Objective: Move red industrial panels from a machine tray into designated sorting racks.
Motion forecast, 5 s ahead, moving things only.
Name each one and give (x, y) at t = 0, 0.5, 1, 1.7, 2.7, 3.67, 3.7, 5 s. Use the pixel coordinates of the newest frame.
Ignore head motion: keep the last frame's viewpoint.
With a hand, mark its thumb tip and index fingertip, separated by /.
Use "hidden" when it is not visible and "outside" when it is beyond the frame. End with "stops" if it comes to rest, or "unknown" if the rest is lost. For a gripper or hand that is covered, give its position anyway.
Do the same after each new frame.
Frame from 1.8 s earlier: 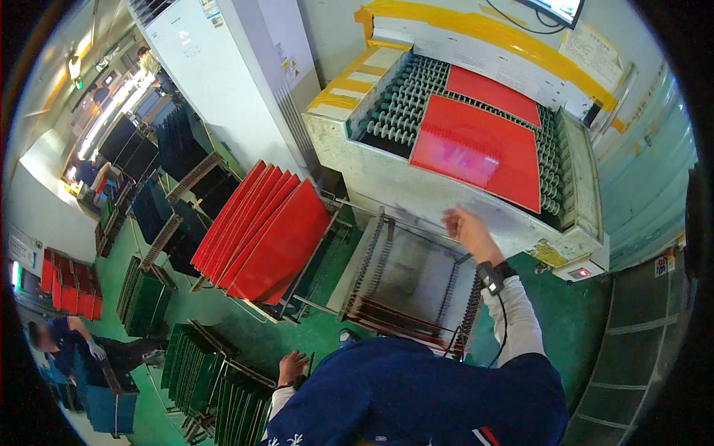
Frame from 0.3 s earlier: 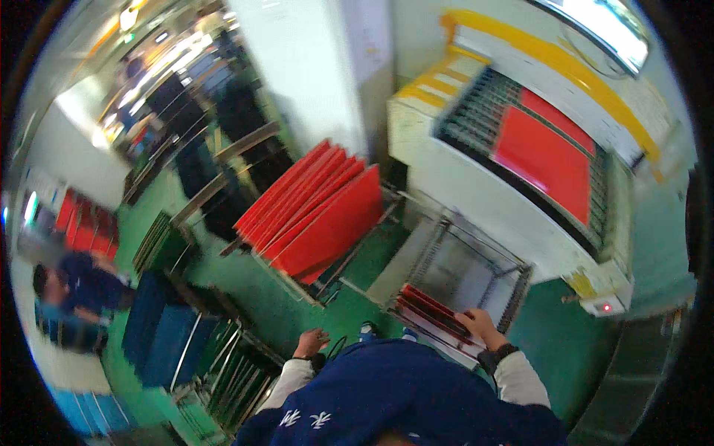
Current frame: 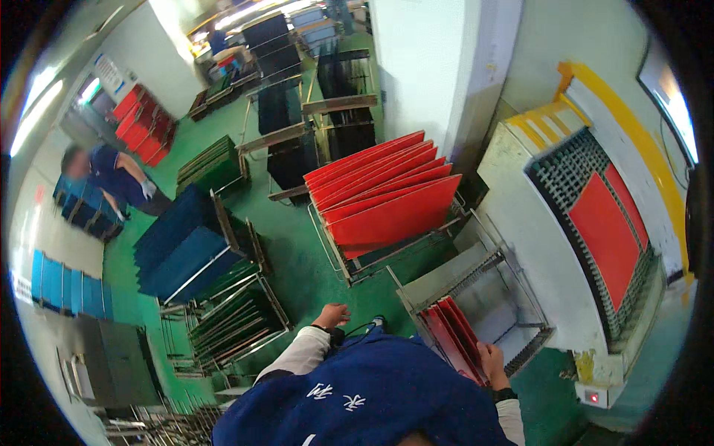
red panel: (463, 332) (459, 329) (463, 317) stops
right hand: (480, 347)/(481, 350) (480, 344)/(481, 349) (484, 340)/(485, 345) (487, 336)/(488, 342) (474, 330)/(476, 333) (487, 336)/(486, 342) (487, 336)/(485, 342) (487, 336)/(493, 341)

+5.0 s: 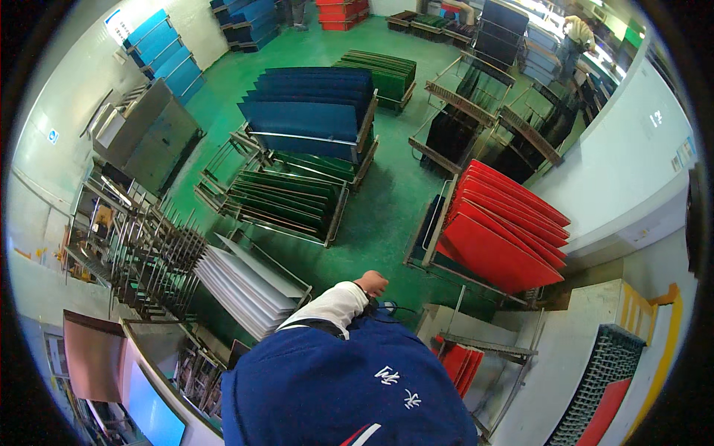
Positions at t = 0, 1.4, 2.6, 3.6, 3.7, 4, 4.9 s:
red panel: (471, 371) (481, 409) (572, 415) (580, 422) stops
left hand: (386, 281)/(387, 284) (385, 289)/(388, 286) (387, 279)/(387, 278) (393, 293)/(395, 290) (396, 292)/(398, 289) (400, 290)/(400, 291) (382, 287)/(386, 282)
right hand: (457, 403)/(453, 410) (487, 435)/(486, 440) (540, 436)/(535, 430) (540, 422)/(536, 416) (532, 420)/(526, 416) (456, 404)/(457, 401) (448, 405)/(447, 405)

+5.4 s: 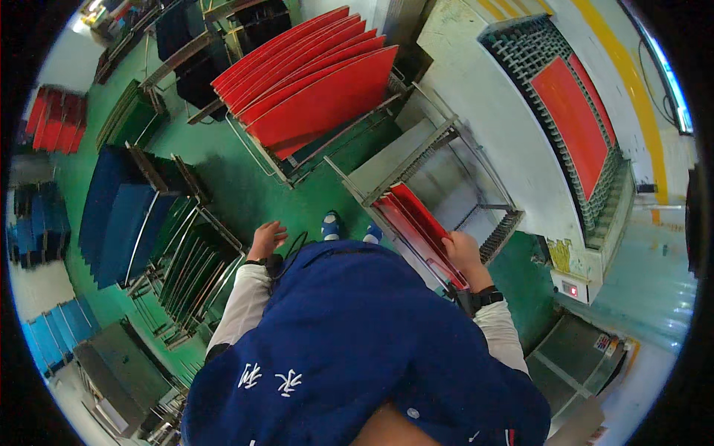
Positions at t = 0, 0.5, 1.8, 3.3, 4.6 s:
red panel: (426, 229) (470, 221) (534, 172) (555, 157) (560, 150)
left hand: (277, 223)/(279, 222) (287, 220)/(288, 217) (296, 213)/(295, 211) (289, 213)/(290, 212) (287, 216)/(290, 215)
right hand: (447, 240)/(449, 240) (506, 247)/(509, 246) (513, 225)/(499, 222) (529, 192)/(515, 188) (542, 181)/(529, 176)

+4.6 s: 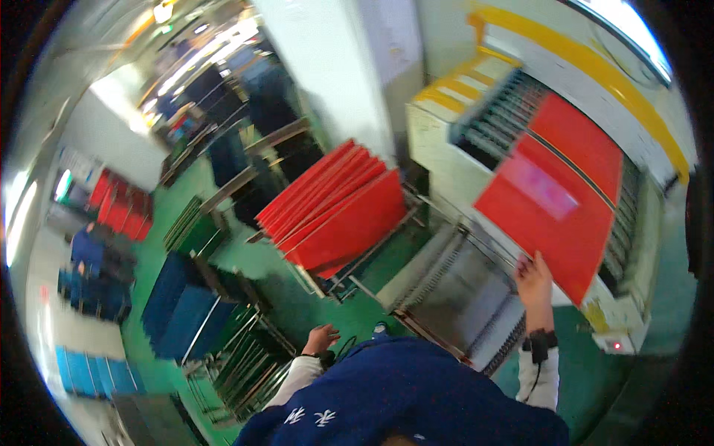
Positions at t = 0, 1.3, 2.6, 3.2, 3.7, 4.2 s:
red panel: (547, 217) (549, 204) (546, 190) stops
right hand: (542, 255)/(530, 255) (545, 238)/(534, 240) (532, 239)/(518, 243) (448, 345)/(449, 337) (447, 345)/(451, 337) (449, 341)/(458, 339)

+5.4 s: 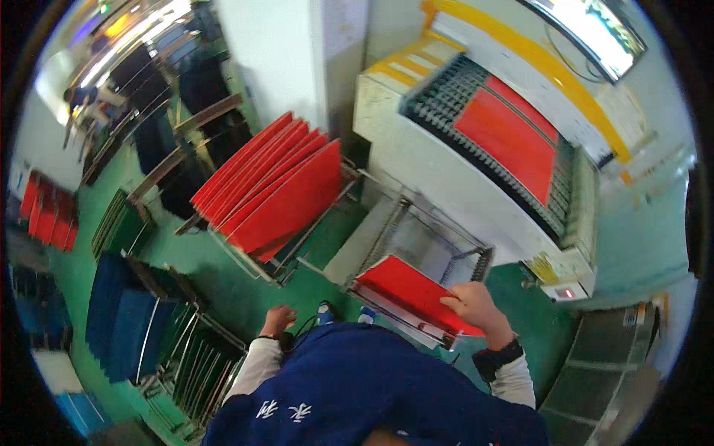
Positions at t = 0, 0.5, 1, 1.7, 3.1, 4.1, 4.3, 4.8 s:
red panel: (418, 293) (487, 239) (507, 225) (488, 210) (495, 193) (500, 187) (502, 184) (504, 182)
right hand: (446, 302)/(451, 299) (509, 267)/(508, 263) (508, 276)/(506, 269) (490, 257)/(477, 258) (502, 234)/(489, 233) (506, 224)/(494, 223) (505, 223)/(494, 222) (508, 221)/(498, 219)

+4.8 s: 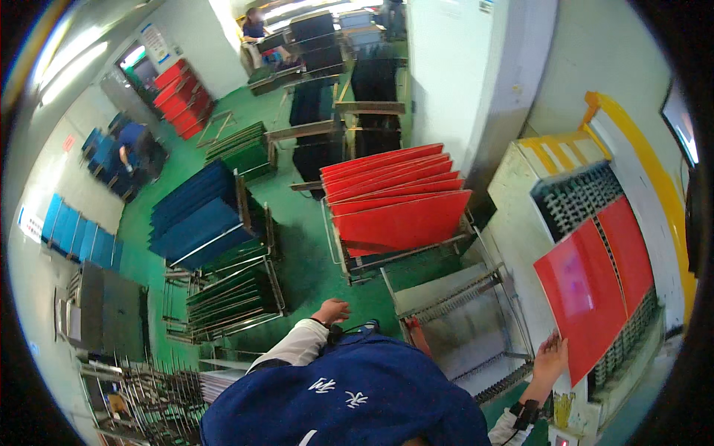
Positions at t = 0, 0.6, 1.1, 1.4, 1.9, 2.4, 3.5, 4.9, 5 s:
red panel: (582, 299) (603, 293) (601, 288) (596, 287) (596, 286) (595, 272) stops
red panel: (419, 338) (419, 338) (419, 338) (419, 338) (419, 338) (419, 338) (425, 349) (432, 362) (434, 362)
right hand: (567, 340)/(560, 333) (569, 336)/(561, 329) (572, 329)/(565, 325) (576, 327)/(568, 322) (578, 324)/(571, 316) (496, 341)/(492, 340) (432, 374)/(436, 367) (447, 375)/(454, 377) (449, 376)/(456, 379)

